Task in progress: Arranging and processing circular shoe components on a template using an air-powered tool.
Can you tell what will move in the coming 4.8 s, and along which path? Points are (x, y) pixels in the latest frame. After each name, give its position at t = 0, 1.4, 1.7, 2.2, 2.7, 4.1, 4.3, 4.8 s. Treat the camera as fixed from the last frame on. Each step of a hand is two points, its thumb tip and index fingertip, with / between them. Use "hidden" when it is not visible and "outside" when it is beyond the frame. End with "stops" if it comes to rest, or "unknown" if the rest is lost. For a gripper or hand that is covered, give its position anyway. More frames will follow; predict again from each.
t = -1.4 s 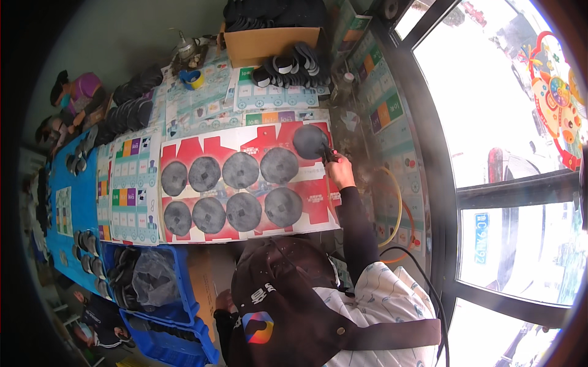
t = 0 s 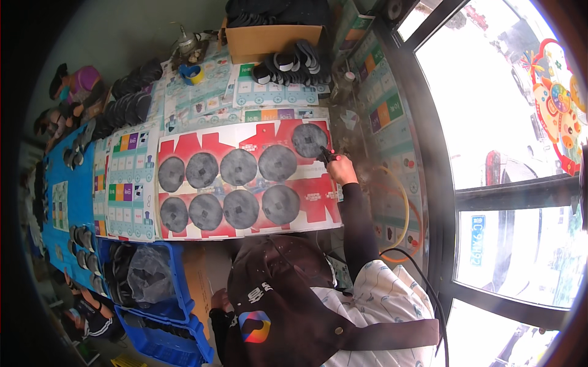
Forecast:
air spray gun: (326, 156) (327, 195) stops
left hand: (223, 290)/(225, 287) (162, 229)/(160, 226) (164, 224)/(161, 218) (166, 219)/(163, 215) (166, 212)/(164, 212) (164, 216)/(162, 212) (164, 219)/(161, 212) (169, 222)/(164, 213)
right hand: (334, 162)/(333, 161) (303, 202)/(302, 194) (231, 221)/(230, 218) (211, 210)/(210, 207) (218, 199)/(216, 197) (213, 201)/(213, 198) stops

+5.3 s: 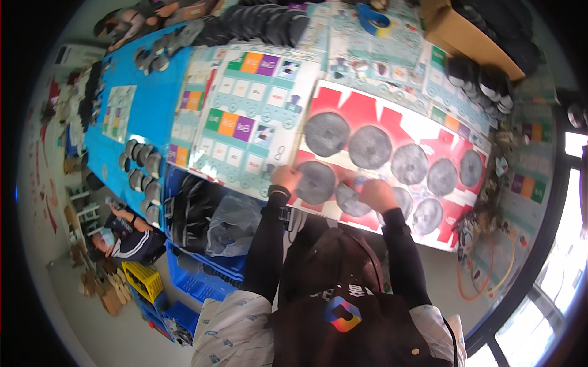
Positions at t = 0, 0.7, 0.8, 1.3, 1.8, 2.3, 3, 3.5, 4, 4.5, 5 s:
round gray fabric pad: (314, 182) (209, 154) stops
round gray fabric pad: (353, 197) (245, 173) (245, 169) (259, 170) stops
left hand: (293, 173)/(290, 174) (200, 165)/(195, 164) (202, 164)/(199, 163) (204, 165)/(203, 164) (200, 167)/(196, 164) (296, 187)/(292, 174) (374, 213)/(372, 199) (370, 199)/(366, 200) (358, 206)/(353, 199) (370, 198)/(363, 195) (376, 199)/(370, 195)
right hand: (360, 195)/(364, 194) (263, 176)/(264, 165) (266, 169)/(268, 159) (277, 174)/(276, 169) (275, 180)/(272, 167) (384, 227)/(386, 222) (438, 220)/(440, 215) (417, 215)/(414, 212) (395, 206)/(394, 202) (404, 212)/(403, 207) (394, 206)/(391, 200)

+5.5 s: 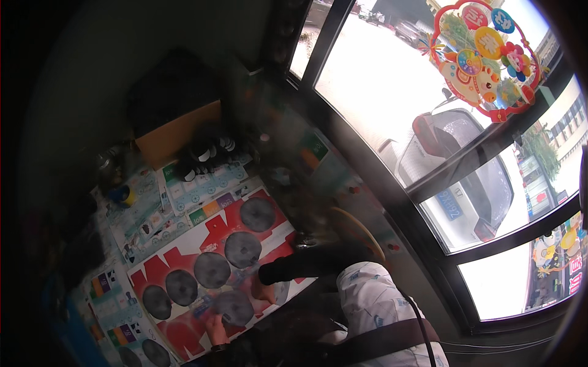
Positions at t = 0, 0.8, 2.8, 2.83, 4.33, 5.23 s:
round gray fabric pad: (233, 308) outside (109, 330) stops
round gray fabric pad: (275, 289) (154, 325) (135, 325) stops
round gray fabric pad: (157, 302) (157, 302) (157, 302) (157, 302) (126, 295) (96, 299)
round gray fabric pad: (181, 287) (181, 287) (181, 287) (181, 287) (178, 294) (121, 285)
left hand: (214, 317)/(211, 317) (124, 362)/(121, 361) (163, 299)/(160, 287) (163, 299)/(161, 287) (119, 303)/(116, 299) (97, 310)/(96, 309)
right hand: (257, 298)/(253, 296) (161, 319)/(159, 314) (197, 272)/(196, 266) (197, 274)/(195, 268) (180, 288)/(185, 289) (131, 282)/(130, 276)

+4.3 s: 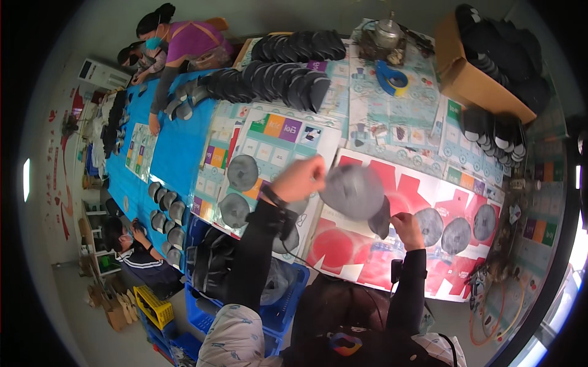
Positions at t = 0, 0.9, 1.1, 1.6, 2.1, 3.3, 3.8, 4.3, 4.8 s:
round gray fabric pad: (353, 191) (254, 133) stops
round gray fabric pad: (380, 218) (311, 149) stops
left hand: (318, 181)/(318, 174) (238, 141)/(238, 138) (235, 141)/(237, 140) (239, 147)/(238, 148) (396, 223)/(399, 214) (423, 207)/(423, 204) (424, 217)/(426, 213) (425, 212)/(425, 211) (420, 208)/(419, 206)
right hand: (391, 217)/(390, 220) (329, 157)/(333, 152) (324, 162)/(326, 157) (330, 177)/(332, 169) (459, 252)/(459, 251) (463, 243)/(462, 243) (463, 218)/(464, 216) (462, 219)/(462, 217) (458, 219)/(457, 217)

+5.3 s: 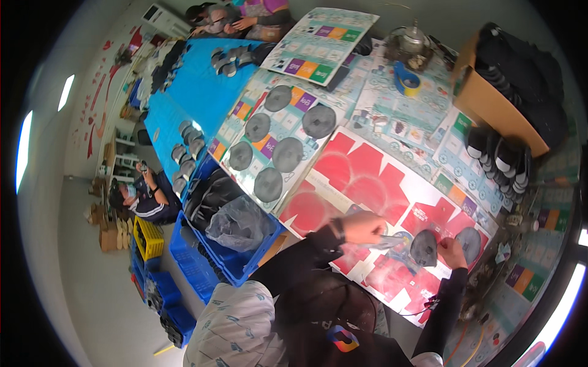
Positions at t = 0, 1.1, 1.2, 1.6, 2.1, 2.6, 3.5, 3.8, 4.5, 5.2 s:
round gray fabric pad: (390, 242) (254, 161) stops
round gray fabric pad: (424, 248) (291, 112) stops
round gray fabric pad: (468, 245) (468, 245) (468, 245) (468, 245) (468, 245) (468, 245) (466, 246) (455, 239) (239, 164) (248, 126)
left hand: (378, 236)/(376, 230) (246, 178)/(244, 176) (248, 180)/(247, 179) (253, 182)/(251, 177) (243, 197)/(241, 194) (269, 219)/(269, 211) (262, 237)/(262, 229) (257, 241)/(256, 234) (241, 187)/(253, 181) (244, 195)/(248, 193)
right hand: (440, 248)/(442, 249) (306, 114)/(309, 117) (310, 119)/(314, 121) (318, 119)/(320, 115) (462, 251)/(462, 255) (461, 238)/(458, 232) (453, 238)/(455, 234) (449, 240)/(452, 240) (264, 161)/(266, 161) (272, 127)/(276, 124)

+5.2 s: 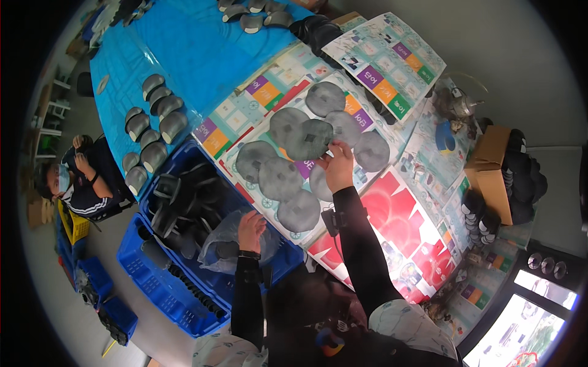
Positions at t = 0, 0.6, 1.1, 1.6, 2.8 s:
round gray fabric pad: (254, 161) (254, 161) (254, 161) (257, 169) (248, 134)
round gray fabric pad: (299, 211) (299, 211) (299, 211) (314, 220) (311, 113)
round gray fabric pad: (288, 127) (288, 127) (288, 127) (292, 131) (233, 99)
round gray fabric pad: (322, 182) (322, 182) (322, 182) (341, 183) (292, 79)
round gray fabric pad: (325, 99) (325, 99) (325, 99) (324, 101) (227, 65)
round gray fabric pad: (371, 151) (371, 151) (371, 151) (375, 151) (284, 43)
round gray fabric pad: (279, 179) (279, 179) (279, 179) (288, 187) (273, 120)
round gray fabric pad: (343, 128) (343, 128) (343, 128) (343, 133) (257, 60)
round gray fabric pad: (310, 139) (311, 150) (311, 150) (315, 161) (257, 87)
train-print cardboard sheet: (311, 154) (311, 154) (311, 154) (315, 159) (265, 92)
left hand: (256, 216)/(257, 212) (252, 205)/(248, 201) (250, 200)/(249, 196) (263, 206)/(266, 199) (288, 144)/(284, 143)
right hand: (331, 147)/(333, 142) (328, 163)/(334, 155) (370, 195)/(372, 188) (388, 210)/(388, 204) (393, 221)/(392, 218)

